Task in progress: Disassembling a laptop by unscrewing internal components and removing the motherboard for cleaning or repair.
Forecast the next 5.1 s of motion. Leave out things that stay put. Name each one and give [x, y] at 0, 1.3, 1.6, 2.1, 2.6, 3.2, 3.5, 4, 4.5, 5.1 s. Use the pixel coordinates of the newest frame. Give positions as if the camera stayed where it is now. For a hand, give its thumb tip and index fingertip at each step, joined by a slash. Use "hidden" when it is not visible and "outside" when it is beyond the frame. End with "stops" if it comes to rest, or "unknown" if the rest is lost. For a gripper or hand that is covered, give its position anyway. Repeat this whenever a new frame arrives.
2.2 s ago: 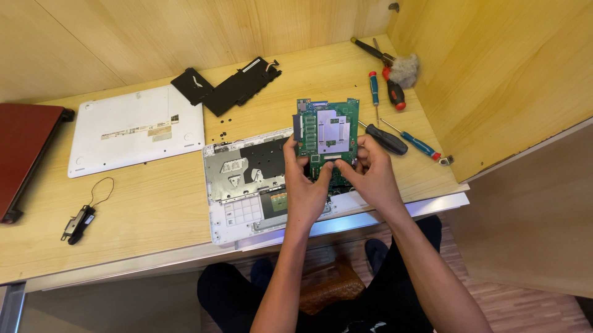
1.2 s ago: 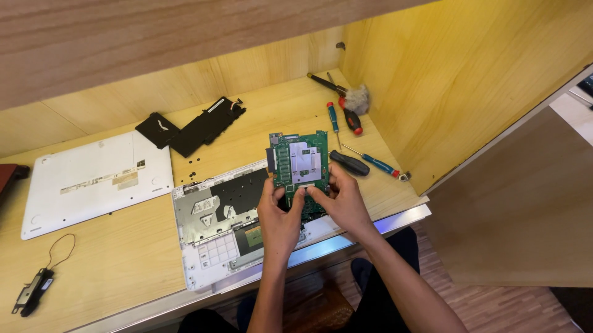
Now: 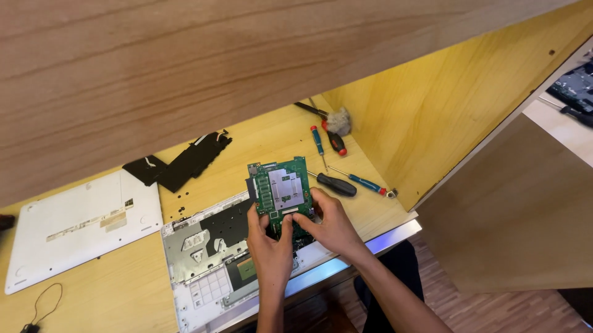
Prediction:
left hand: [286, 214]/[261, 199] [288, 212]/[265, 195] [288, 215]/[263, 197] [283, 212]/[261, 201] [293, 215]/[263, 198] [290, 209]/[272, 193] [288, 207]/[270, 192] [287, 207]/[267, 192] [290, 212]/[250, 194] [288, 212]/[243, 188]
right hand: [293, 214]/[291, 199] [295, 209]/[291, 193] [296, 210]/[292, 193] [294, 214]/[292, 204] [295, 207]/[296, 201] [296, 212]/[292, 194] [295, 207]/[290, 190] [295, 208]/[291, 195] [295, 210]/[296, 180] [297, 207]/[296, 183]

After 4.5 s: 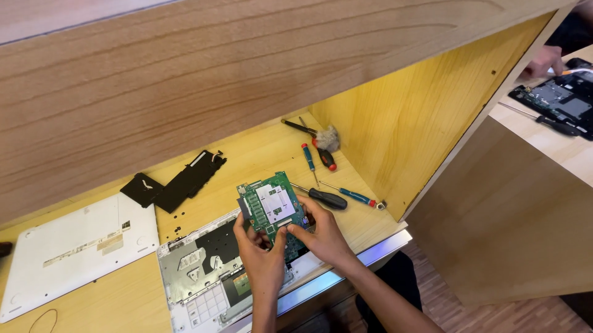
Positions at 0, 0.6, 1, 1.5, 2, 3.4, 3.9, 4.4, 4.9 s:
left hand: [283, 227]/[244, 211] [281, 227]/[237, 205] [282, 228]/[236, 205] [280, 226]/[236, 206] [283, 232]/[237, 207] [286, 233]/[234, 199] stops

